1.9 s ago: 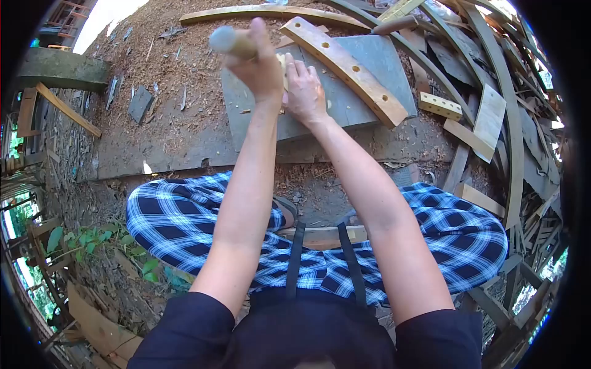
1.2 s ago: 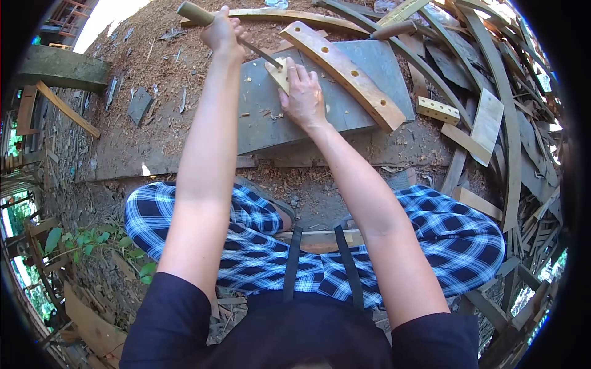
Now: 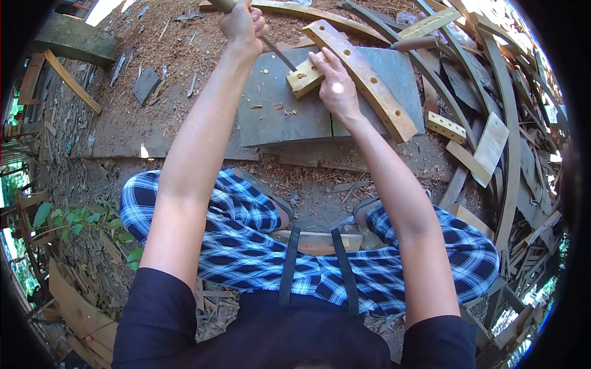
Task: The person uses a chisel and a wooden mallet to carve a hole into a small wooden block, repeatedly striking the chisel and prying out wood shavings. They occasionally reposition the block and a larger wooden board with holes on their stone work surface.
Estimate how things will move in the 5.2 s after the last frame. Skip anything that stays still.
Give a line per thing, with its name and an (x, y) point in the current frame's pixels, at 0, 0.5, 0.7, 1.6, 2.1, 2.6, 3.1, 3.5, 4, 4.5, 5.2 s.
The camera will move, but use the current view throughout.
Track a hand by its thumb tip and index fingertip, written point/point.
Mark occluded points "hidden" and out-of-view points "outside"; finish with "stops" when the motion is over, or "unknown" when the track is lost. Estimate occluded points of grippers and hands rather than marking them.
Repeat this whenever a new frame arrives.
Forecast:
chisel with a wooden handle: (251, 28) (266, 28) (275, 27) (282, 29) (270, 29) (273, 30) (248, 29) (278, 15) (291, 18) (290, 15) (286, 18)
long curved wooden board with holes: (366, 77) (366, 77) (366, 77) (366, 77) (366, 77) (366, 77) (361, 68) (367, 75) (369, 10) (399, 27) (374, 81)
left hand: outside/(244, 8) outside/(263, 9) outside/(278, 7) outside/(292, 6) (286, 5)/(283, 18) outside/(275, 9) (254, 6)/(253, 18) (290, 2)/(289, 8) (306, 5)/(302, 11) (309, 3)/(304, 12) (303, 3)/(302, 18)
right hand: (329, 79)/(311, 54) (326, 73)/(300, 50) (326, 72)/(299, 50) (326, 73)/(300, 50) (324, 72)/(300, 49) (323, 71)/(300, 48) (356, 78)/(359, 46) (357, 73)/(371, 53) outside (369, 9)/outside (289, 86)/(325, 45)

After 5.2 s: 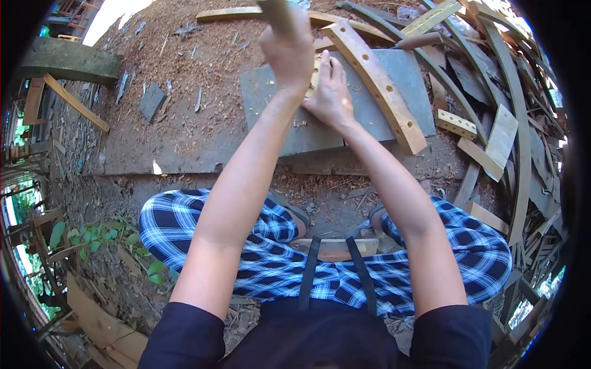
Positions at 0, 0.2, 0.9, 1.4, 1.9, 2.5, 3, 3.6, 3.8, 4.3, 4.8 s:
chisel with a wooden handle: (286, 30) (290, 40) (286, 41) (269, 34) (287, 36) (320, 32) (296, 33) (277, 37) (278, 39) (273, 27) (283, 31)
long curved wooden board with holes: (380, 85) (380, 85) (380, 85) (380, 85) (380, 85) (380, 85) (380, 85) (380, 85) (380, 85) (394, 18) (433, 6)
left hand: (303, 12)/(303, 28) (296, 5)/(294, 20) (320, 11)/(301, 20) outside/(268, 18) outside/(286, 17) (347, 16)/(325, 28) (316, 8)/(307, 27) (281, 6)/(293, 26) (283, 9)/(300, 29) (280, 4)/(285, 16) (286, 9)/(295, 21)
right hand: (297, 97)/(329, 52) (302, 99)/(329, 54) (299, 99)/(323, 53) (305, 100)/(315, 43) (307, 94)/(325, 65) (308, 94)/(321, 64) (309, 94)/(321, 63) (310, 95)/(328, 73) (336, 87)/(356, 59) (381, 19)/outside unknown

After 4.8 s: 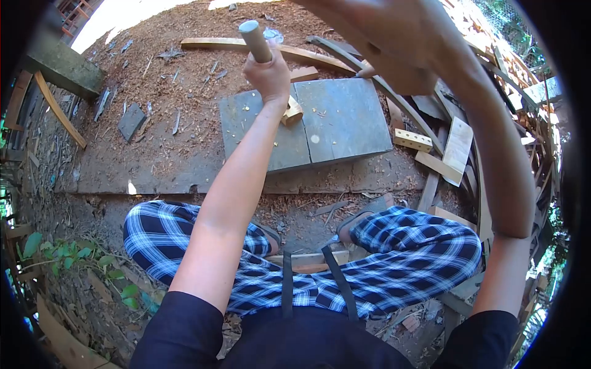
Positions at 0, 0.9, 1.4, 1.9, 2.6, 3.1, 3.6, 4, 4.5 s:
chisel with a wooden handle: (265, 61) (299, 65) (315, 63) (223, 85) (263, 62) (267, 63) (279, 58) (270, 47) (273, 47)
long curved wooden board with holes: (374, 42) (354, 113) (354, 113) (354, 113) (354, 113) (354, 113) (354, 113) (349, 109) (378, 13)
left hand: (270, 42)/(275, 53) (325, 52)/(302, 67) (342, 55)/(329, 66) (208, 63)/(219, 74) (259, 23)/(260, 41) (268, 28)/(269, 44) (289, 27)/(285, 43) (283, 28)/(281, 39) (285, 30)/(282, 39)
right hand: outside (296, 130)/(287, 93) (287, 125)/(301, 98) (291, 119)/(305, 92) (290, 119)/(302, 102) (290, 119)/(303, 102) (287, 124)/(303, 102) (352, 133)/(368, 115) outside

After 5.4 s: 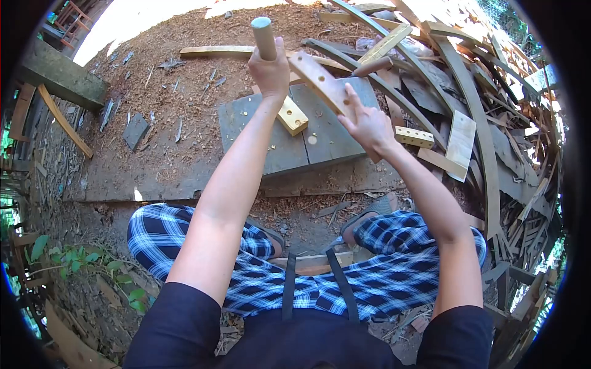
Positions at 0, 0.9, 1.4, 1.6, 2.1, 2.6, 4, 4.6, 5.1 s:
chisel with a wooden handle: (269, 55) (261, 64) (219, 99) (212, 79) (258, 66) (242, 65) (266, 47) (271, 50) (268, 53)
small wooden block with holes: (290, 115) (285, 110) (282, 109) (279, 107) (278, 107) (278, 106) (285, 107) stops
long curved wooden board with holes: (338, 98) (343, 108) (343, 108) (343, 108) (343, 108) (343, 108) (339, 109) (308, 27) (324, 42)
left hand: (281, 39)/(280, 51) (261, 37)/(258, 43) (203, 81)/(209, 88) (200, 51)/(207, 67) (264, 30)/(258, 51) (243, 35)/(245, 56) (280, 34)/(276, 41) (285, 42)/(282, 49) (285, 41)/(283, 50)
right hand: (340, 116)/(347, 81) (284, 124)/(295, 103) (284, 125)/(291, 102) (294, 112)/(278, 92) (295, 115)/(278, 95) (295, 114)/(278, 94) (342, 126)/(355, 113) (313, 41)/(325, 8) (313, 48)/(324, 10)

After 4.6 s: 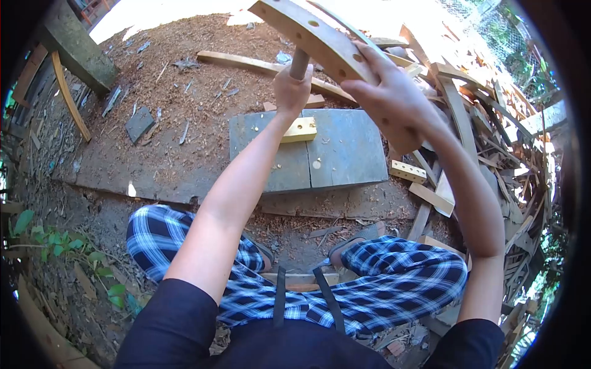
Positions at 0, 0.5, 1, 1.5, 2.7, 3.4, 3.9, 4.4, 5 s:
chisel with a wooden handle: (296, 74) (293, 76) (293, 76) (290, 93) (289, 97) (232, 112) (284, 94) (302, 100) (330, 97)
long curved wooden board with holes: (346, 66) (353, 81) (355, 138) stops
left hand: (311, 69)/(306, 74) (311, 68)/(306, 76) (311, 69)/(305, 82) (310, 58)/(304, 68) (310, 64)/(305, 69) (235, 86)/(233, 102) (290, 60)/(286, 78) (317, 69)/(311, 85) (351, 101)/(338, 105)
right hand: (346, 78)/(359, 48) (344, 85)/(356, 49) (323, 141)/(340, 107) (291, 139)/(298, 117) (291, 141)/(298, 120) (296, 136)/(299, 111) (309, 133)/(295, 122) (307, 127)/(294, 117) (309, 125)/(302, 115)

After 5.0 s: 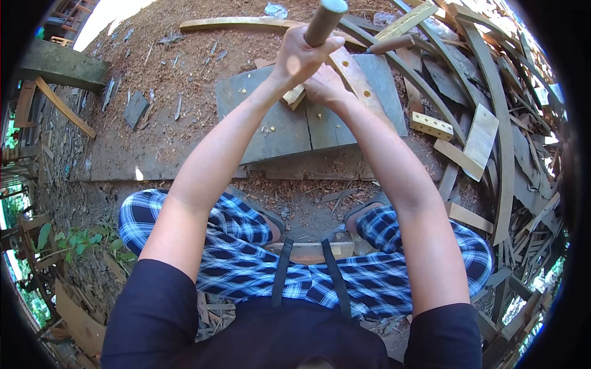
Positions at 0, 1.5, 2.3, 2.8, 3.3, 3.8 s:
chisel with a wooden handle: (312, 42) (271, 34) (299, 55) (253, 50) (251, 48) (284, 48)
small wooden block with holes: (295, 95) (290, 91) (282, 85) (283, 85) (279, 87) (284, 87)
long curved wooden board with holes: (360, 89) (352, 92) (348, 96) stops
left hand: (341, 43)/(326, 50) (281, 18)/(280, 27) (331, 21)/(317, 30) (293, 48)/(280, 51) outside/(263, 14) (296, 4)/(289, 23)
right hand: (304, 78)/(295, 68) (344, 103)/(361, 69) (278, 106)/(292, 59) (276, 105)/(289, 58) (299, 103)/(294, 63) (295, 102)/(301, 74)

